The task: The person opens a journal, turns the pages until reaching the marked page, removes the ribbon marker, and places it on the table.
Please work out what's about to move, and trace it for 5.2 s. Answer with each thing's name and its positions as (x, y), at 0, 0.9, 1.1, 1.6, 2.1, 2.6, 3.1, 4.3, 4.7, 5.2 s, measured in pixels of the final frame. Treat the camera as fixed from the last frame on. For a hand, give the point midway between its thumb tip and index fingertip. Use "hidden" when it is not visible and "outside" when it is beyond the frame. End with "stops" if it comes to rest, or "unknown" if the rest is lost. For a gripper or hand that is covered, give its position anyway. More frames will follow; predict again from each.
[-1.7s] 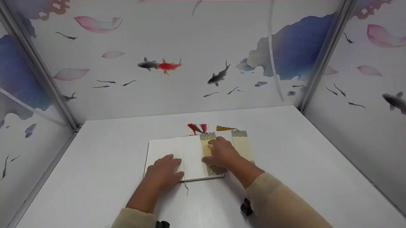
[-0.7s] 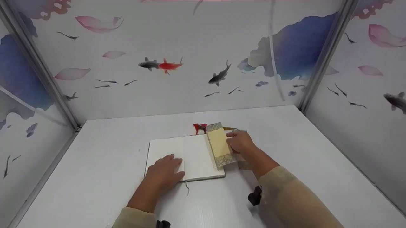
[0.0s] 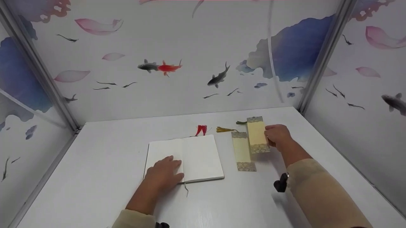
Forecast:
yellow bookmark with green tassel: (257, 135) (265, 151) stops
right hand: (268, 131) (269, 139) (255, 135) (224, 141) (209, 164) (214, 174) (215, 167) (208, 162) (210, 170) (213, 174)

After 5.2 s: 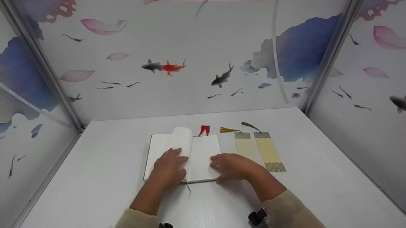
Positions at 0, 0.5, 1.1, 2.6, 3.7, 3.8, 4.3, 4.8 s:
left hand: (189, 163) (189, 165) (187, 168) (193, 169) (183, 151) (185, 152) (189, 164) (188, 168)
right hand: (216, 175) (216, 175) (218, 174) (213, 155) (212, 159) (212, 159) stops

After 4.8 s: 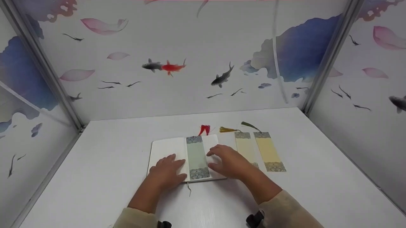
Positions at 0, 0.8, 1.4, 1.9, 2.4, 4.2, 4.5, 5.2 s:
pale green bookmark with red tassel: (197, 156) (195, 159) (208, 157) (214, 156) (216, 154) (289, 152) stops
right hand: (210, 162) (189, 161) (202, 160) (213, 154) (227, 145) (299, 139) (281, 131) (238, 137)

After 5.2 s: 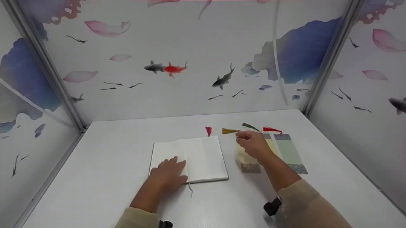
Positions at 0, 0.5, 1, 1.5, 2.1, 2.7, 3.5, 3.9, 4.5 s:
right hand: (239, 138) (222, 149) (214, 169) (217, 174) (219, 169) (215, 157) (216, 152) (214, 168) (213, 172)

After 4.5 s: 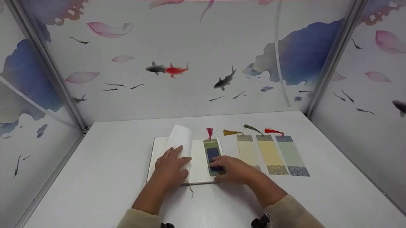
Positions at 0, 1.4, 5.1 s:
navy and olive bookmark with pink tassel: (214, 157) (216, 157) (311, 155)
right hand: (214, 174) (210, 159) (315, 142)

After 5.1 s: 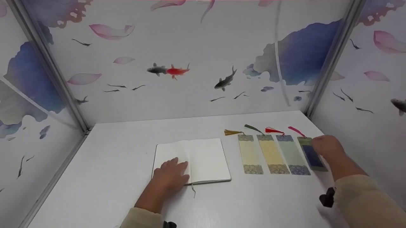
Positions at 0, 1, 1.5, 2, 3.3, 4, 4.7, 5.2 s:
green-covered journal: (191, 162) (190, 162) (190, 162) (190, 162) (191, 161) (204, 158) (208, 156) (209, 157)
right hand: (316, 141) (239, 144) (219, 158) (219, 167) (219, 168) (220, 168) (223, 150) (220, 153)

